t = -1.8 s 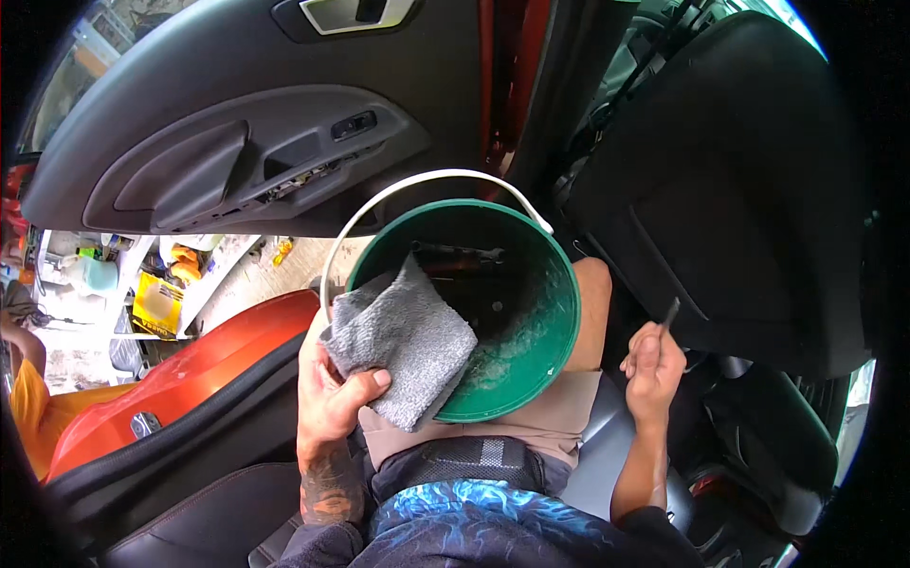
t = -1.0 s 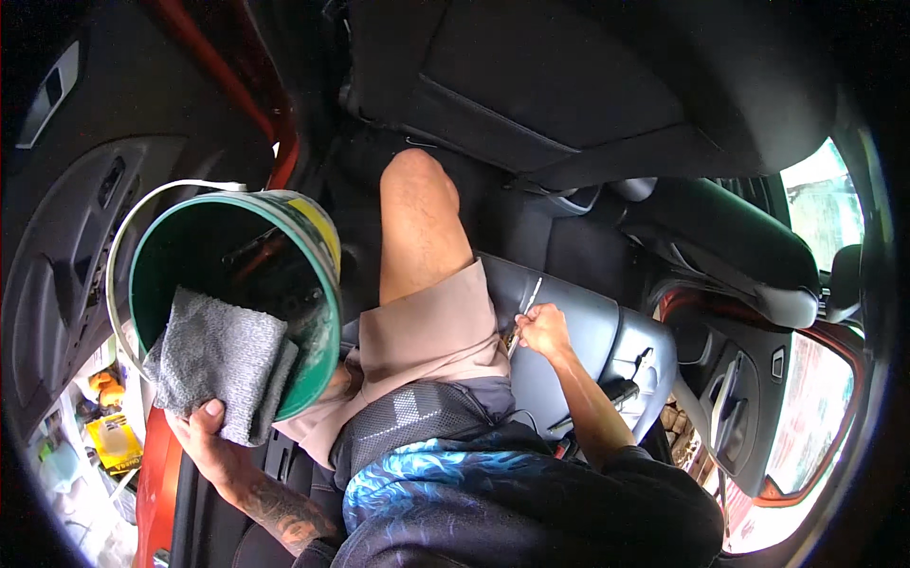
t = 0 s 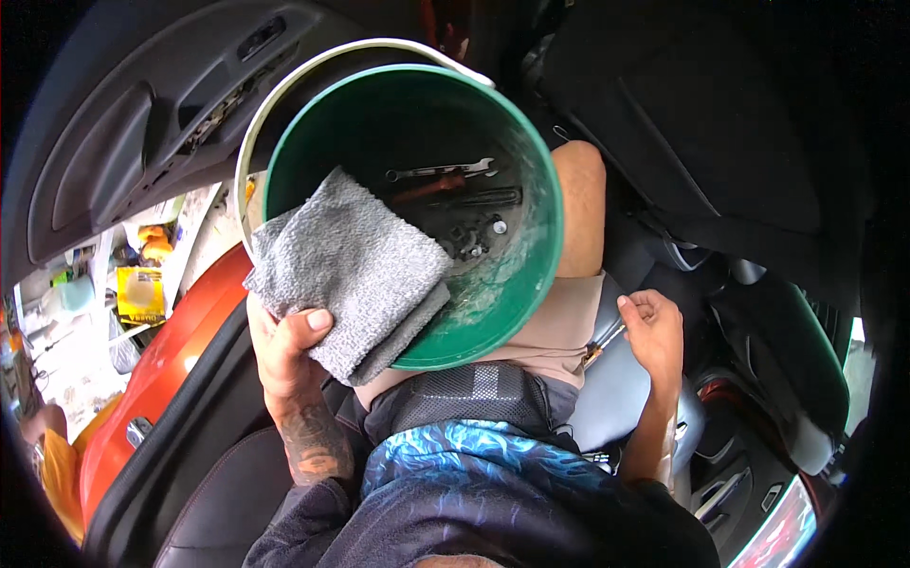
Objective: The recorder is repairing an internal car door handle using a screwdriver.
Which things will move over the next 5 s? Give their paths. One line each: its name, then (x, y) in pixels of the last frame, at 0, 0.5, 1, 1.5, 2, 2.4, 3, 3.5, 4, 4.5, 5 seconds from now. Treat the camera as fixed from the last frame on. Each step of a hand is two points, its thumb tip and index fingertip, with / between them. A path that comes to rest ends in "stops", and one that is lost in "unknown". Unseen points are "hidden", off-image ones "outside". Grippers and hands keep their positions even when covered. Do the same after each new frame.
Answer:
green bucket with white handle: (414, 216) (421, 218) (403, 211) (418, 244) (492, 213) (453, 216) (487, 186) (473, 195) (476, 177) (499, 177) (487, 185)
grey cloth: (350, 273) (348, 281) (339, 277) (347, 285) (416, 254) (413, 271) (431, 267) (494, 272) (474, 261) (479, 253) (449, 251)
left hand: (319, 320)/(302, 243) (318, 327)/(290, 245) (311, 327)/(281, 249) (316, 339)/(285, 257) (420, 316)/(383, 228) (417, 319)/(392, 263) (434, 293)/(405, 244) (502, 280)/(452, 250) (479, 273)/(439, 246) (483, 263)/(451, 242) (453, 272)/(419, 241)
right hand: (624, 302)/(631, 305) (609, 311)/(616, 313) (604, 312)/(610, 311) (599, 311)/(607, 309) (454, 352)/(469, 272) (449, 351)/(449, 303) (531, 327)/(505, 274) (477, 226)/(478, 215) (462, 233)/(462, 223) (455, 232)/(453, 220) (423, 203)/(421, 182)

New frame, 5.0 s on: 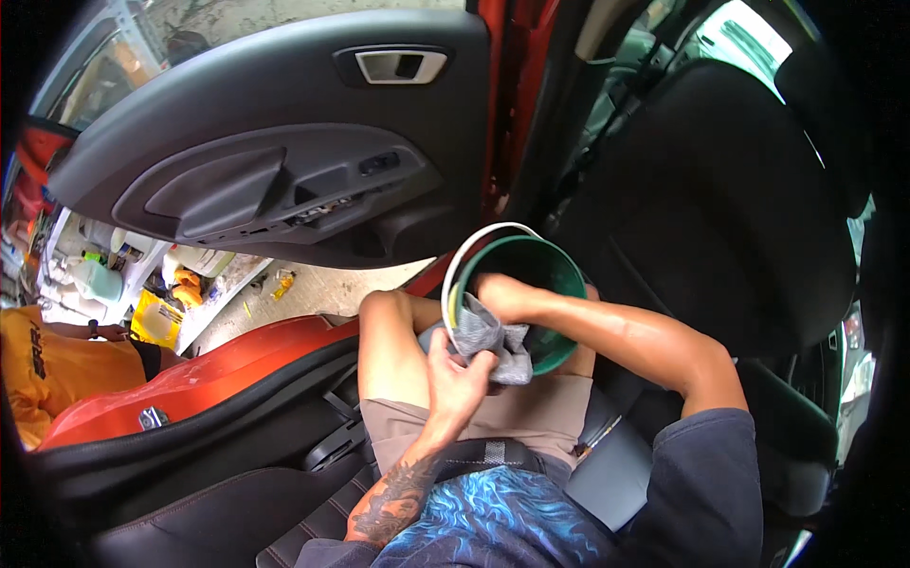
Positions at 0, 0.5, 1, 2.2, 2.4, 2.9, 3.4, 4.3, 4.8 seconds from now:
green bucket with white handle: (519, 301) (515, 304) (477, 275) (365, 283) (269, 297) (161, 295) (213, 304) (312, 271) (320, 288)
grey cloth: (491, 341) (493, 334) (464, 311) (357, 335) (276, 343) (175, 302) (225, 289) (310, 286) (318, 301)
red car door with dark inner panel: (310, 163) (310, 163) (310, 163) (310, 163) (310, 163) (323, 148) (301, 172) (344, 104) (361, 100)
left hand: (492, 355)/(471, 333) (488, 353)/(465, 331) (452, 319)/(450, 315) (352, 347)/(338, 335) (274, 360)/(275, 346) (174, 296)/(179, 306) (228, 311)/(240, 327) (314, 284)/(313, 297) (325, 295)/(324, 310)
right hand: (466, 317)/(466, 303) (485, 290)/(482, 278) (655, 344)/(651, 367) (460, 270)/(456, 252) (409, 225)/(410, 221) (302, 200)/(318, 196) (312, 215)/(335, 199) (404, 161)/(416, 156) (417, 159)/(423, 147)

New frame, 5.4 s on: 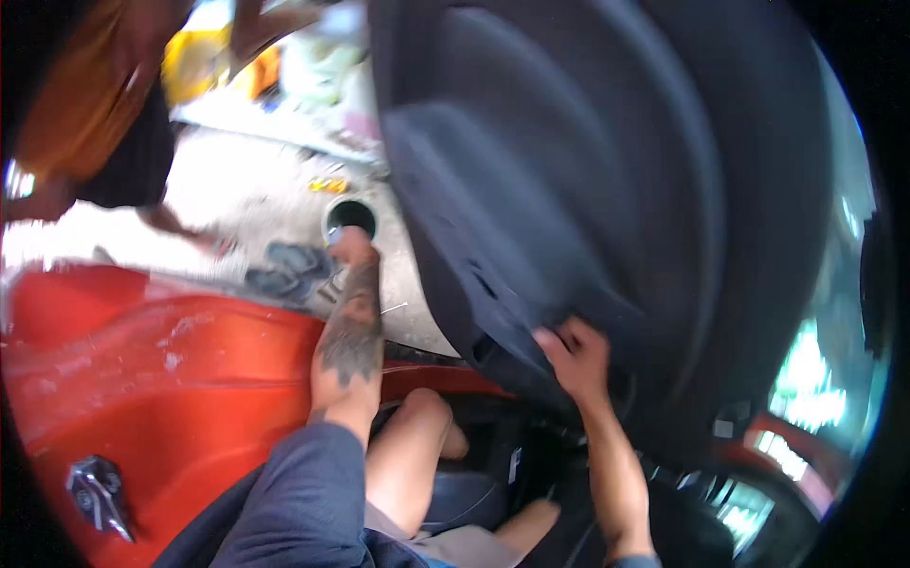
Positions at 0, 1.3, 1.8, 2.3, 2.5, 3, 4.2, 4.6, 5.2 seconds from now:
red car door with dark inner panel: (597, 248) (590, 273) stops
left hand: (349, 224)/(341, 235) outside outside outside outside outside outside outside outside
right hand: (541, 333)/(566, 350) outside outside outside outside outside outside outside outside

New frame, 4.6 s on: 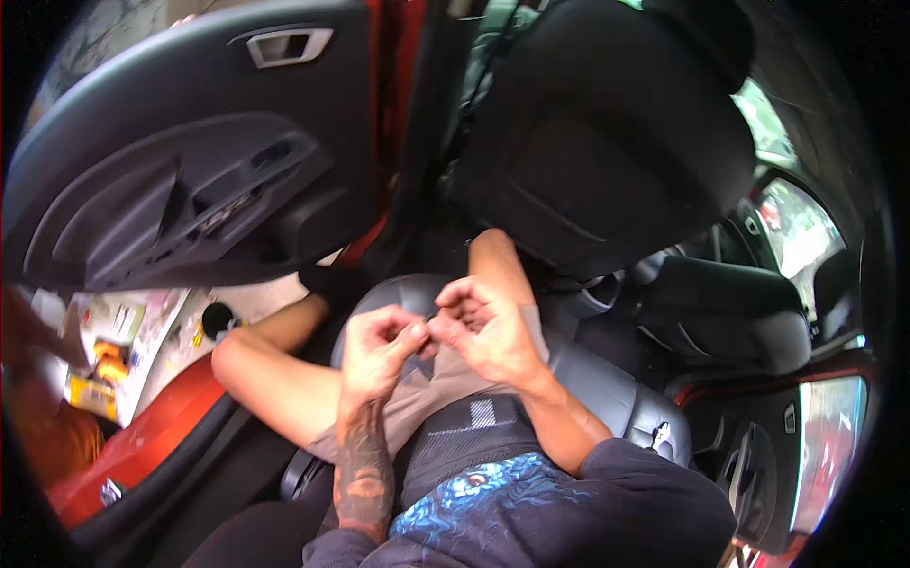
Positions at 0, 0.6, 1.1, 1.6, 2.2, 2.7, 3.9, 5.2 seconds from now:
small round black cap: (428, 327) (423, 333) (427, 332) (419, 330) (435, 314) (438, 317) (467, 317) (455, 298)
left hand: (423, 327)/(425, 336) (412, 325)/(411, 335) (417, 325)/(413, 339) (410, 317)/(415, 333) (419, 304)/(434, 317) (432, 314)/(430, 322) (453, 325)/(458, 324) (434, 307)/(428, 286)
right hand: (437, 318)/(438, 316) (417, 351)/(423, 332) (425, 356)/(430, 339) (427, 327)/(423, 328) (441, 316)/(435, 306) (454, 303)/(447, 285) (479, 299)/(471, 305) (460, 304)/(457, 284)

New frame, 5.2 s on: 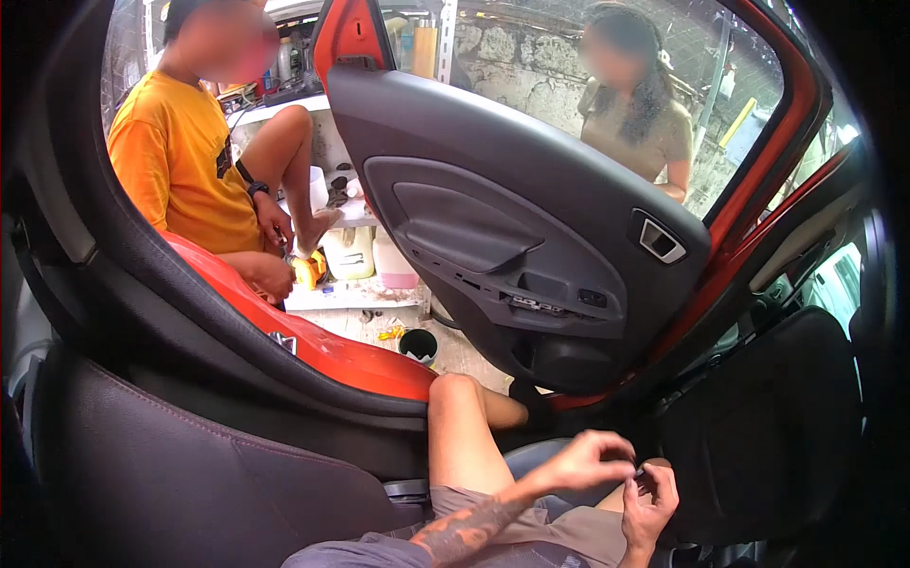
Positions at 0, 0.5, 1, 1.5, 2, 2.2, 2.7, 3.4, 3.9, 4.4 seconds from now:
small round black cap: (640, 476) (672, 514) (655, 515) (630, 502) (607, 507) (612, 501) hidden hidden hidden (606, 502)
red car door with dark inner panel: (537, 248) (535, 249) (535, 257) (545, 279) (547, 281) (554, 287) stops
left hand: (629, 471)/(633, 458) (550, 315)/(540, 290) (561, 320)/(535, 302) (576, 345)/(552, 337) (574, 352)/(553, 335) (599, 380)/(587, 351) unknown
right hand: (635, 483)/(647, 469) (661, 510)/(676, 500) (647, 513)/(658, 504) (621, 502)/(631, 492) (597, 509)/(607, 499) (598, 502)/(611, 489) stops

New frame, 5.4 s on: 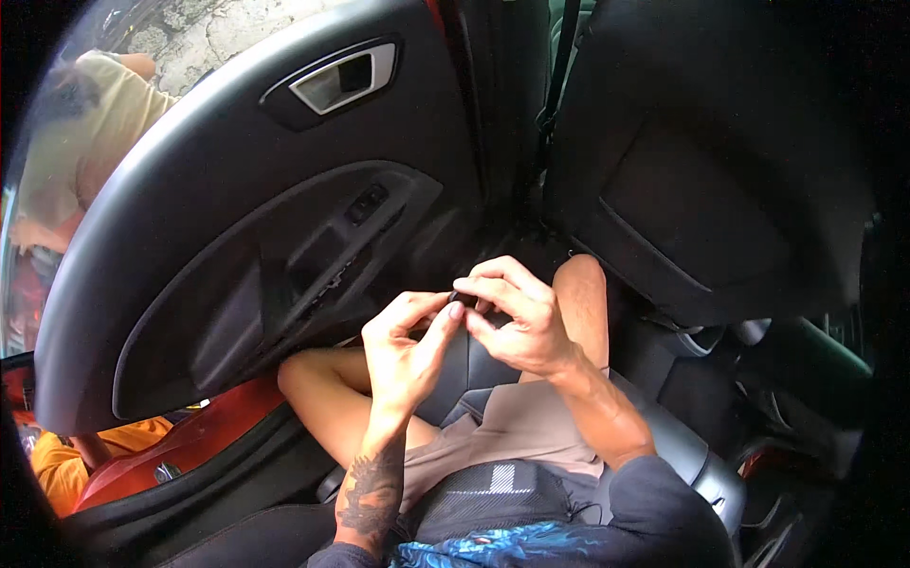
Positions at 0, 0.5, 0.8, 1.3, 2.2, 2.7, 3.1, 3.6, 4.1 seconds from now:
small round black cap: (464, 300) (485, 288) (483, 284) (488, 291) (352, 217) (341, 90) (344, 81) (348, 90) (346, 77)
red car door with dark inner panel: (291, 227) (291, 227) (291, 227) (291, 227) (257, 217) (281, 230) (273, 233) (295, 233) (274, 241)
left hand: (457, 309)/(452, 298) (482, 294)/(481, 288) (486, 296)/(475, 273) (490, 303)/(482, 280) (354, 238)/(334, 212) (356, 96)/(340, 74) (360, 84)/(333, 65) (359, 93)/(340, 78) (357, 74)/(340, 66)
right hand: (471, 311)/(464, 284) (498, 290)/(490, 281) (495, 285)/(488, 281) (503, 288)/(496, 288) (370, 94)/(407, 29) (457, 260)/(462, 236) (460, 277)/(458, 264) (461, 273)/(462, 260) (462, 279)/(463, 268)

